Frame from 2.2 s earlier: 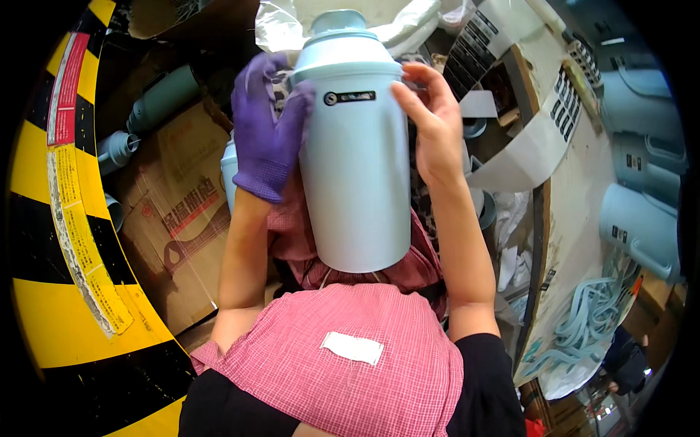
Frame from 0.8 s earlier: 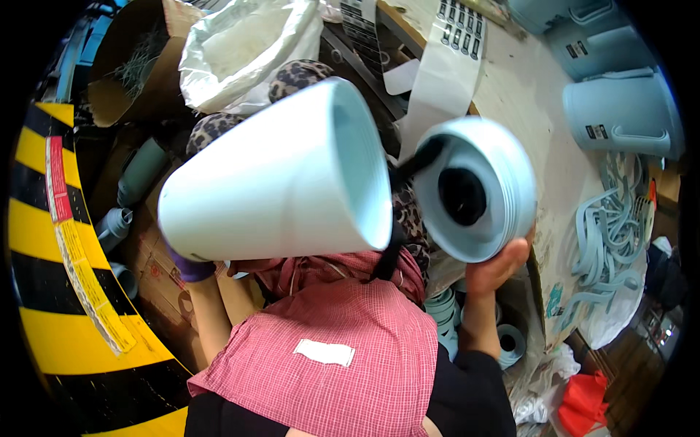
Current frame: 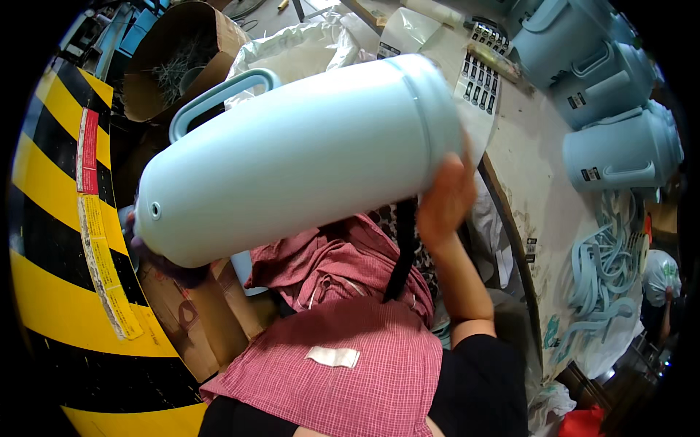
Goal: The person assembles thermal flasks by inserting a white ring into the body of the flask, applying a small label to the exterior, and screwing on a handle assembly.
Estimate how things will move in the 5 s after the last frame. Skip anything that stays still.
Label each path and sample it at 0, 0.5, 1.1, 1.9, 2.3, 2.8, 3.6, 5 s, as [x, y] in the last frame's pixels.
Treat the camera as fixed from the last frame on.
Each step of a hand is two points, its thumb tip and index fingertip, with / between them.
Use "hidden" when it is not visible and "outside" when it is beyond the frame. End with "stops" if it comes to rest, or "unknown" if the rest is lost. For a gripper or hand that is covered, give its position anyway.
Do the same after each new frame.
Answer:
light blue flask body: [279, 164] [223, 170] [251, 191] [302, 209] [280, 206] [265, 171] [232, 182] [273, 203]
round blue screw-on base: [435, 122] [331, 145] [349, 205] [401, 248] [388, 235] [375, 151] [334, 150] [374, 181]
left hand: [188, 221]/[144, 210] [130, 200]/[116, 190] [154, 166]/[163, 154] [215, 148]/[222, 139] [172, 152]/[184, 139] [163, 192]/[157, 173] [168, 197]/[176, 180] [208, 229]/[200, 216]
right hand: [445, 155]/[442, 114] [325, 280]/[313, 280] [395, 293]/[393, 284] [429, 323]/[426, 318] [423, 263]/[427, 219] [372, 162]/[381, 119] [383, 204]/[362, 197] [389, 280]/[397, 192]

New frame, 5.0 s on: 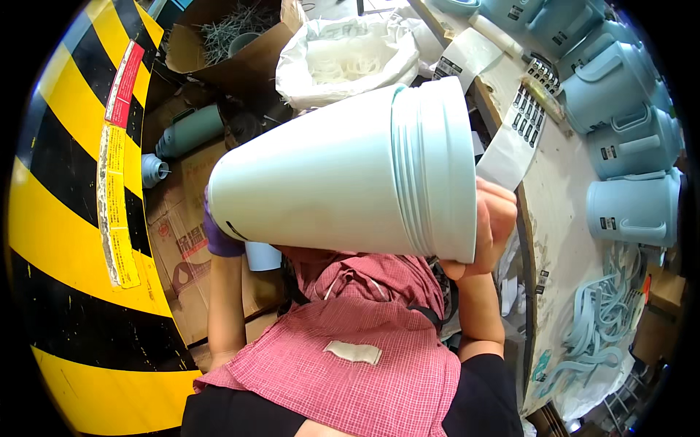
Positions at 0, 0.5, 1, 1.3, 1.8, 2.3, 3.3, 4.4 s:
light blue flask body: [306, 177] [286, 170] [421, 185] [433, 179] [426, 166] [340, 224] [347, 230] [393, 218]
round blue screw-on base: [443, 172] [413, 150] [384, 225] [372, 234] [358, 216] hidden hidden hidden
curved blue carrying handle: hidden hidden hidden hidden [469, 262] [514, 83] [376, 70] [371, 7]
left hand: [234, 189]/[227, 173] [115, 236]/[106, 182] [158, 123]/[177, 80] [194, 98]/[201, 78] [142, 117]/[171, 91] [344, 310]/[247, 215] [270, 218]/[244, 117] [282, 162]/[287, 141]
right hand: [436, 270]/[461, 188] [428, 161]/[397, 162] [484, 212]/[467, 202] [458, 244]/[456, 246] [449, 263]/[458, 264] [549, 197]/[560, 153] [447, 79]/[422, 61] [419, 108]/[419, 57]

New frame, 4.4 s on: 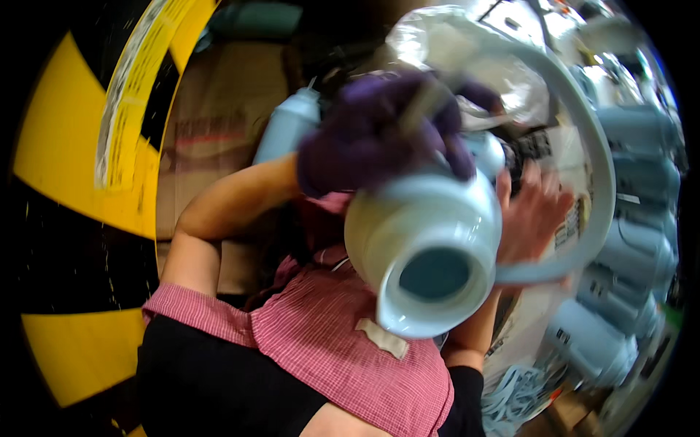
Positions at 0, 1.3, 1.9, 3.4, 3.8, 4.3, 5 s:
light blue flask body: [424, 240] hidden [597, 308] stops
light blue flask body: hidden [170, 41] [247, 85] [358, 87] outside [438, 174] [432, 160]
curved blue carrying handle: [569, 98] hidden hidden [618, 299] stops
pale blue plastic sprue: hidden hidden [236, 99] [368, 180] [394, 57] outside outside
white sealing ring: hidden hidden hidden hidden hidden [517, 106] [464, 172]
left hand: [424, 172]/[443, 155] [186, 54]/[190, 51] [241, 103]/[240, 98] [412, 78]/[411, 12] outside [454, 226]/[481, 142] [449, 213]/[444, 162]
right hand: [549, 219]/[558, 159] [541, 237]/[562, 242] [239, 106]/[240, 53] [395, 99]/[406, 84] [478, 75]/[475, 74] [530, 113]/[517, 124] [477, 174]/[487, 152]

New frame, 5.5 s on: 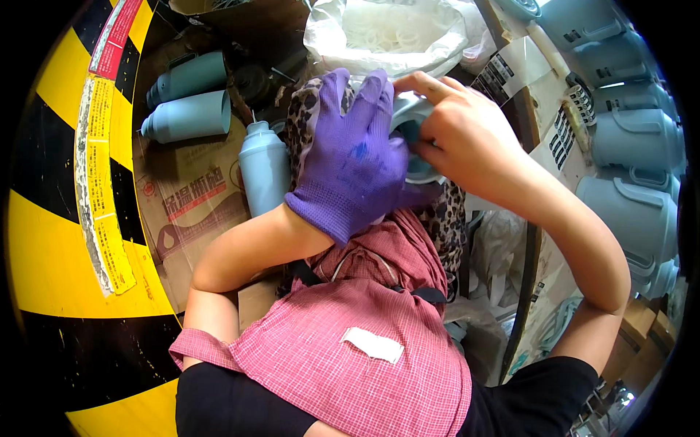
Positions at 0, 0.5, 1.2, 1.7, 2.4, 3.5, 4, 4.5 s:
light blue flask body: [402, 137] [376, 159] [379, 154] [379, 154] [381, 165] [373, 162] [379, 166] [378, 168]
white sealing ring: [413, 131] [395, 129] hidden hidden hidden hidden hidden hidden
rectangular black and pink label: hidden hidden hidden hidden [522, 133] [376, 244] hidden hidden
narrow black label: hidden hidden hidden hidden hidden hidden [548, 141] [540, 162]
strip of rectangular labels: [501, 74] [501, 74] [501, 87] [514, 95] [510, 87] stops
left hand: [421, 177]/[397, 123] [436, 190]/[404, 145] [490, 51]/[484, 48] [473, 80]/[469, 77] [345, 218]/[340, 189] [335, 47]/[345, 34] [377, 44]/[392, 35] [357, 42]/[370, 40]
right hand: [424, 146]/[436, 145] [471, 134]/[442, 113] [538, 57]/[548, 49] [534, 81]/[541, 73] [522, 125]/[523, 115] [560, 141]/[564, 133] [553, 136]/[556, 133] [536, 167]/[540, 165]

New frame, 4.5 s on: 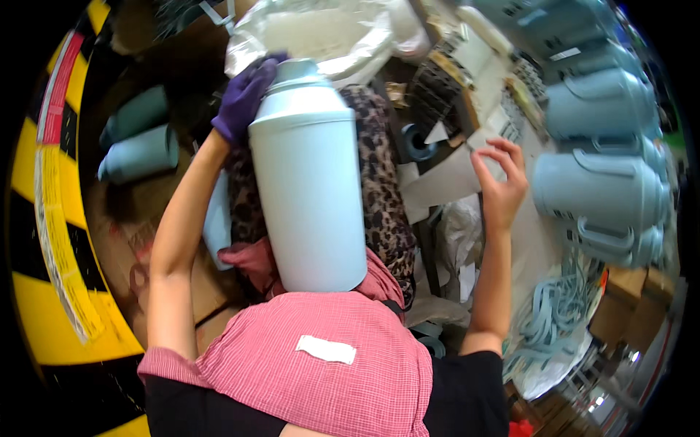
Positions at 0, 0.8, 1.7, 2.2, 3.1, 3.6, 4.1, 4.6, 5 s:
light blue flask body: [310, 184] [316, 186] [285, 190] [264, 212] [296, 198] [296, 36] [297, 104] [254, 152] [250, 162]
round blue screw-on base: hidden hidden hidden hidden [474, 247] [538, 68] [475, 106] [403, 143] [367, 157]
narrow black label: [481, 149] [321, 141] [247, 139] [190, 199] [206, 234] [192, 83] [200, 203] [169, 226] [160, 215]
left hand: [263, 63]/[280, 56] [301, 141]/[285, 140] [259, 50]/[263, 35] [213, 73]/[226, 72] [224, 196]/[213, 172] [194, 74]/[179, 51] [171, 192]/[113, 150] [115, 176]/[120, 154] [125, 173]/[135, 155]
right hand: [477, 155]/[481, 152] [333, 141]/[340, 140] [416, 243]/[415, 242] [390, 239]/[391, 246] [450, 351]/[486, 301] [558, 123]/[565, 83] [481, 153]/[455, 127] [433, 166]/[423, 124] [462, 211]/[453, 130]

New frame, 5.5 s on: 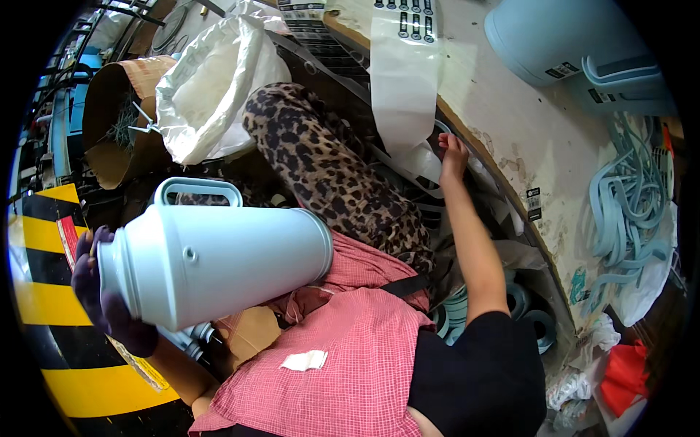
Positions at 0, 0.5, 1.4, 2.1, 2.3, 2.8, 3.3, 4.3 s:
light blue flask body: [213, 265] [210, 268] [206, 311] [218, 314] [215, 334] [197, 313] [248, 308] [252, 98]
round blue screw-on base: [322, 243] [313, 229] [220, 252] [234, 261] hidden hidden hidden [327, 272]
curved blue carrying handle: [442, 129] [457, 147] [549, 160] [651, 159] hidden [154, 150] [166, 210] [293, 208]
long white strip of narrow labels: [405, 76] [405, 76] [421, 117] [409, 119] stops
left hand: [95, 301]/[82, 250] [106, 326]/[101, 264] [253, 377]/[159, 346] [256, 359]/[168, 332] [267, 374]/[172, 348] [247, 350]/[158, 315] [190, 293]/[189, 273] [177, 203]/[159, 188]
right hand: [446, 134]/[437, 136] [450, 147]/[460, 140] [508, 259]/[531, 250] [555, 204]/[593, 209] [435, 297]/[503, 331] [222, 182]/[212, 117] [237, 219]/[231, 140] [319, 65]/[298, 61]

